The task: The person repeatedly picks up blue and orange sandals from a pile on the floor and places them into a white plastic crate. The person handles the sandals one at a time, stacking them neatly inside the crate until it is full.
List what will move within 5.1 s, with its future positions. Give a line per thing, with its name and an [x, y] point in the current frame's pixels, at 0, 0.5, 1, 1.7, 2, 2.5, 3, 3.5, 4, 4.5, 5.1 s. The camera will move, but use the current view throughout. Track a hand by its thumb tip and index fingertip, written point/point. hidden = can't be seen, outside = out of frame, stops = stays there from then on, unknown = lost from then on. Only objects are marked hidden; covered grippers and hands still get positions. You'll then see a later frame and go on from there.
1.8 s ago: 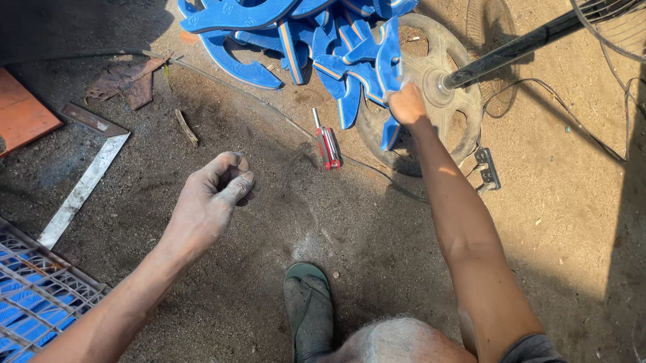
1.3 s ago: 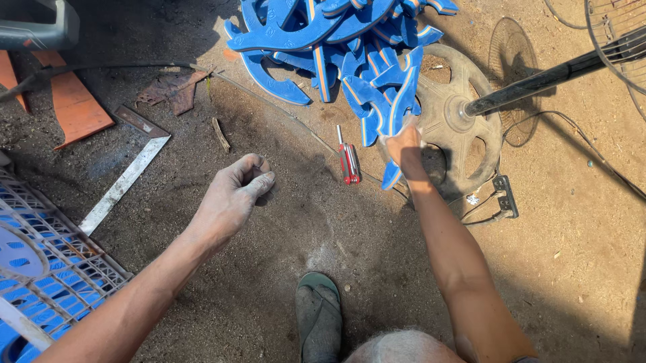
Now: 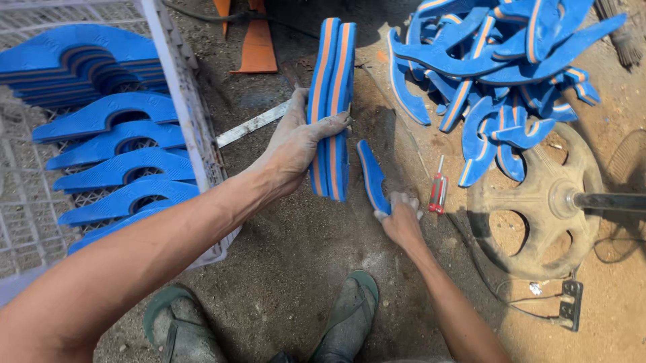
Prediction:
blue and orange foam sandal piece: [322, 106] [109, 81] outside [78, 97] [72, 102] [80, 97] hidden hidden hidden hidden hidden
blue and orange foam sandal piece: [341, 106] [177, 64] outside [90, 82] [89, 87] [96, 84] hidden hidden hidden hidden hidden
blue and orange foam sandal piece: [373, 179] [144, 60] outside [66, 73] [72, 80] [85, 75] [105, 80] stops
blue and orange foam sandal piece: [446, 61] [446, 61] [446, 61] [446, 61] [446, 61] [446, 61] [446, 61] [446, 61] [441, 113] [355, 128] [336, 91]
blue and orange foam sandal piece: [542, 28] [542, 28] [542, 28] [542, 28] [542, 28] [542, 28] [542, 28] [542, 28] [542, 28] [535, 38] [369, 108]
left hand: [344, 117]/[326, 97] [154, 66]/[178, 46] outside/[26, 75] [49, 79]/[75, 94] [43, 83]/[62, 114] [61, 77]/[97, 93] [188, 102]/[184, 95] [324, 173]/[325, 151] [387, 174]/[394, 130] [363, 127]/[360, 118] [344, 120]/[361, 103]
right hand: [375, 215]/[389, 202] [219, 112]/[233, 51] [6, 53]/outside [93, 71]/[121, 63] [172, 125]/[105, 58] [150, 81]/[100, 43] [272, 173]/[267, 149] [447, 91]/[482, 61] [415, 128]/[418, 121] [504, 56]/[553, 23] [356, 175]/[364, 128]

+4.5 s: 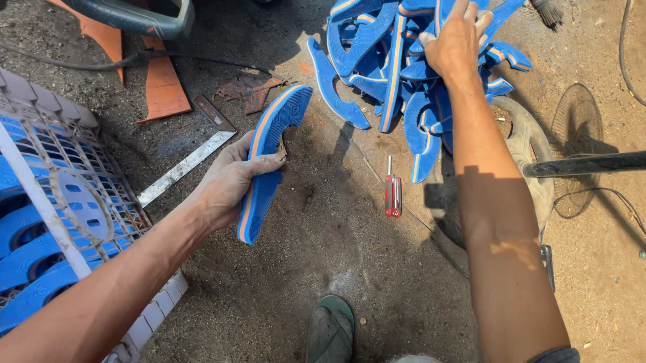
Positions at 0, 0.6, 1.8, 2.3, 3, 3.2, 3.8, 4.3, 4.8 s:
blue and orange foam sandal piece: [268, 161] [222, 135] [219, 163] [202, 141] outside outside [22, 208] outside outside
blue and orange foam sandal piece: [447, 16] [276, 138] [243, 160] [226, 125] outside outside [16, 198] outside outside
blue and orange foam sandal piece: hidden [446, 31] [462, 11] [223, 122] outside outside outside outside outside
left hand: [282, 154]/[280, 142] [254, 155]/[265, 135] [247, 168]/[229, 130] [216, 134]/[202, 114] outside outside [68, 181]/[51, 188] [58, 244]/[59, 233] [47, 241]/[29, 226]
right hand: [423, 39]/outside [283, 210]/[284, 154] [448, 31]/[477, 14] [284, 176]/[287, 131] outside outside [64, 182]/[71, 157] [94, 209]/[48, 175] [93, 191]/[11, 174]

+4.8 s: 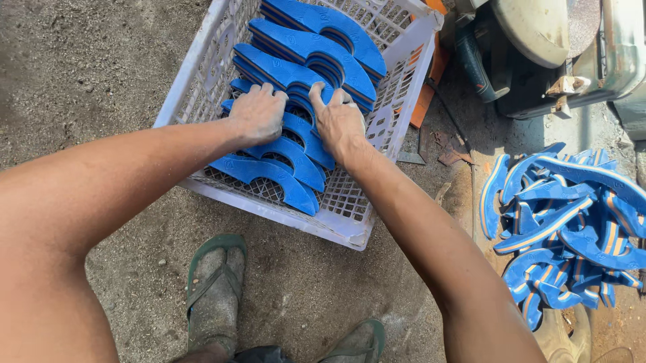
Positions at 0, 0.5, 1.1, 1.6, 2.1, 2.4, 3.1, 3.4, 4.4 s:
blue and orange foam sandal piece: [543, 226] [543, 226] [551, 227] [491, 220] [504, 212] [528, 207] [507, 195] [534, 168] [291, 111]
blue and orange foam sandal piece: [604, 254] [604, 254] [604, 254] [604, 254] [579, 258] [546, 217] [521, 205] [554, 179] [299, 104]
blue and orange foam sandal piece: hidden hidden hidden outside outside outside [634, 219] [562, 195] [314, 104]
left hand: [276, 121]/[276, 103] [316, 130]/[302, 129] [472, 253]/[477, 242] [497, 241]/[484, 230] [495, 243]/[497, 224] [533, 236]/[523, 216] [509, 229]/[501, 204] [543, 222]/[528, 181] [312, 80]/[335, 101]
right hand: [331, 122]/[321, 77] [342, 120]/[342, 76] [513, 238]/[532, 248] [491, 245]/[492, 235] [602, 253]/[597, 257] [545, 245]/[542, 248] [614, 230]/[645, 220] [551, 210]/[523, 213] [340, 134]/[331, 104]

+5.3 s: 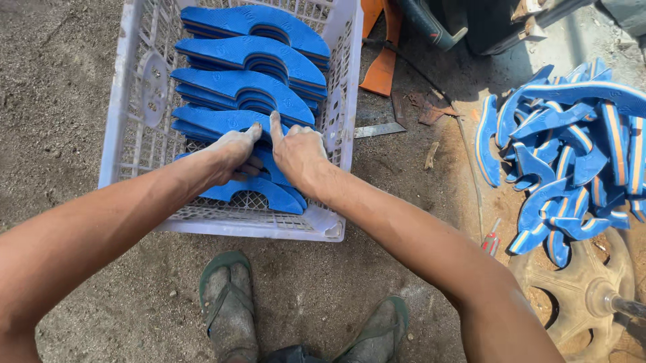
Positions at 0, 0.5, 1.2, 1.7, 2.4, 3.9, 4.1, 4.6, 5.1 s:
blue and orange foam sandal piece: hidden [557, 176] [538, 188] [518, 184] [533, 233] [497, 226] [493, 228] [528, 217] [403, 145]
blue and orange foam sandal piece: hidden [618, 239] [604, 237] [542, 235] [553, 243] [530, 230] [524, 233] [558, 231] [418, 139]
blue and orange foam sandal piece: [540, 214] [540, 214] [540, 214] [540, 214] [540, 214] [537, 205] [500, 250] [491, 244] [547, 178]
blue and orange foam sandal piece: hidden hidden hidden hidden hidden hidden [549, 218] [507, 238] [581, 150]
left hand: [259, 124]/[263, 146] [453, 237]/[461, 220] [500, 190]/[507, 176] [476, 190]/[473, 177] [480, 259]/[489, 221] [468, 226]/[458, 217] [465, 224]/[465, 220] [490, 242]/[469, 221] [398, 117]/[370, 94]
right hand: [289, 154]/[277, 109] [487, 231]/[489, 233] [555, 234]/[559, 237] [565, 281]/[553, 267] [558, 227]/[512, 230] [518, 207]/[539, 208] [533, 233]/[540, 232] [485, 254]/[521, 265] [564, 191]/[584, 154]

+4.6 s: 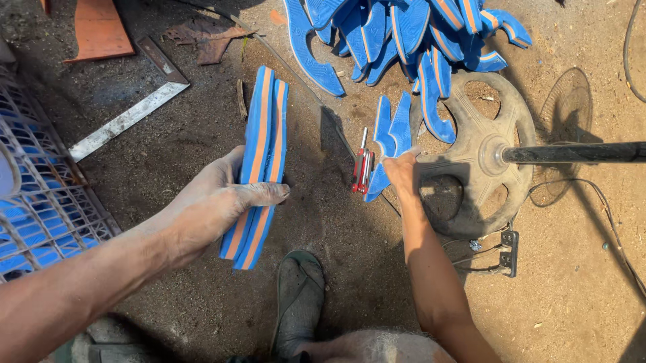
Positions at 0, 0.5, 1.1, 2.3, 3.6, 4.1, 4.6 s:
blue and orange foam sandal piece: [252, 161] outside outside outside outside outside outside
blue and orange foam sandal piece: [270, 173] outside outside outside outside outside outside
blue and orange foam sandal piece: [382, 146] [233, 98] outside hidden hidden hidden hidden
blue and orange foam sandal piece: [401, 129] [310, 17] outside hidden hidden outside outside
left hand: [281, 192]/[275, 166] outside outside unknown
right hand: [385, 158]/[423, 150] [293, 97]/[304, 25] outside outside outside outside [13, 228]/outside

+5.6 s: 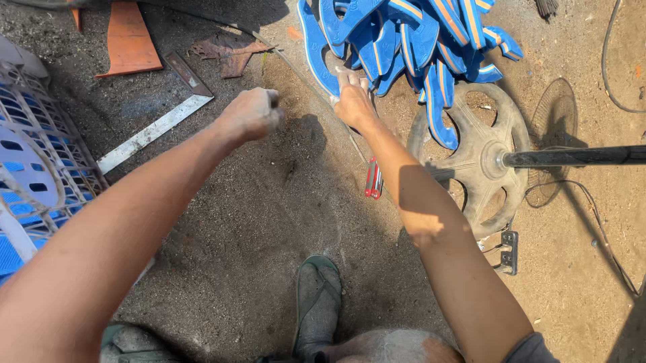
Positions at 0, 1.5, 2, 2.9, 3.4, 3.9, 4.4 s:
blue and orange foam sandal piece: [317, 52] [218, 91] [206, 66] [97, 212] [39, 289] [50, 285] hidden
blue and orange foam sandal piece: hidden [237, 85] [212, 60] [69, 219] outside [6, 295] hidden
blue and orange foam sandal piece: hidden [281, 85] [237, 65] outside outside [5, 281] [34, 266]
left hand: [280, 114]/[278, 107] [247, 81]/[227, 72] [188, 53]/[199, 62] outside outside [16, 312]/[36, 254] [43, 280]/[27, 279]
right hand: [329, 97]/[337, 66] [318, 94]/[305, 71] [239, 103]/[250, 58] outside outside/[11, 270] [38, 302]/[21, 258] [96, 267]/[47, 245]

